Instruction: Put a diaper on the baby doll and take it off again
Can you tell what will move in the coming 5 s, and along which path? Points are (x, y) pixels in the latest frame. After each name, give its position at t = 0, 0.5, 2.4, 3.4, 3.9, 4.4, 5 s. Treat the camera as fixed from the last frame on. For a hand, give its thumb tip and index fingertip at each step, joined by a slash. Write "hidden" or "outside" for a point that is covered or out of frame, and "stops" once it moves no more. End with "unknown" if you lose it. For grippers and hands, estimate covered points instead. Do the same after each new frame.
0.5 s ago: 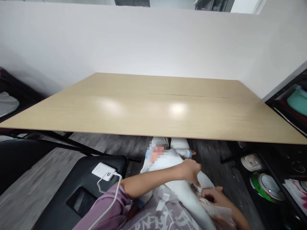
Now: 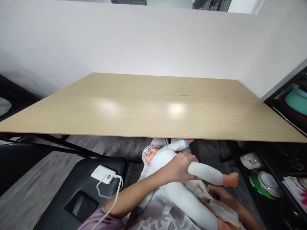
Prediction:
baby doll in white outfit: (172, 172) (172, 181) (166, 187) (180, 133) (174, 111) (174, 96) (174, 94)
white disposable diaper: (195, 170) (181, 144) (179, 142) stops
left hand: (200, 183)/(201, 166) (197, 202)/(200, 184) (136, 188)/(135, 176) (159, 125)/(154, 119) (158, 105)/(153, 102) (156, 92)/(153, 88) (154, 94)/(152, 88)

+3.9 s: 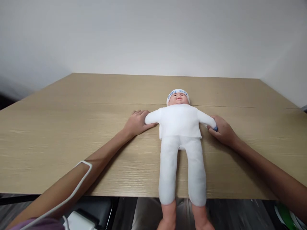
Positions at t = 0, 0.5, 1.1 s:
baby doll in white outfit: (181, 131) (179, 106) (179, 103)
left hand: (157, 123)/(150, 118) (153, 102)/(149, 95) (151, 103)/(147, 95)
right hand: (208, 126)/(207, 121) (202, 106)/(204, 101) (206, 106)/(207, 96)

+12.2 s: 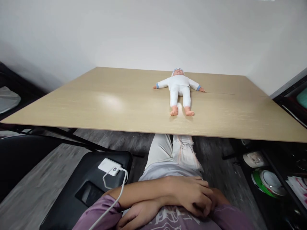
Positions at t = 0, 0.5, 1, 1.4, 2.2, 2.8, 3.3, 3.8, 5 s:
white disposable diaper: (185, 153) (185, 153) (185, 153) (185, 153) (185, 153) (185, 153) (185, 153) (184, 153) (181, 131)
left hand: (203, 221)/(203, 215) (201, 220)/(199, 213) (184, 178)/(182, 174) (177, 160)/(175, 156) (177, 155)/(175, 148) (176, 155)/(175, 148) (176, 155)/(175, 150) (186, 144)/(181, 149) (179, 141)/(180, 140)

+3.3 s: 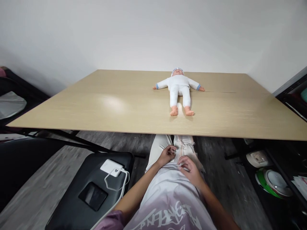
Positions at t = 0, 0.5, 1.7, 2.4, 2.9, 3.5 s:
white disposable diaper: (186, 150) (184, 153) (180, 128) (177, 123) (178, 126) (175, 122)
left hand: (177, 156)/(175, 150) (186, 145)/(182, 149) (179, 141)/(180, 140) (166, 130)/(163, 127) (155, 125)/(155, 121) (175, 112)/(189, 107)
right hand: (179, 166)/(180, 164) (188, 146)/(189, 149) (193, 139)/(199, 132) (175, 132)/(172, 121) stops

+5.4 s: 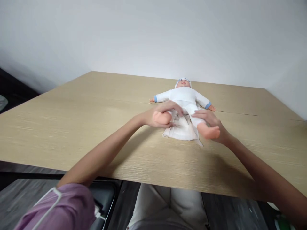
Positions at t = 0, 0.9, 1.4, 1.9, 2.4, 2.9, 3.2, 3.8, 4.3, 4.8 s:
baby doll in white outfit: (183, 104) (184, 111) stops
white disposable diaper: (182, 128) (181, 128) (184, 114) (184, 112) (183, 120) (184, 122) (184, 122) (185, 120) (183, 124) (183, 124)
left hand: (177, 127)/(184, 119) (169, 133)/(177, 126) (177, 107)/(178, 107) (182, 100)/(181, 102) (180, 93)/(178, 94) (198, 117)/(198, 111) (196, 119)/(199, 107) (184, 109)/(186, 99) (163, 119)/(155, 120) (177, 104)/(169, 110)

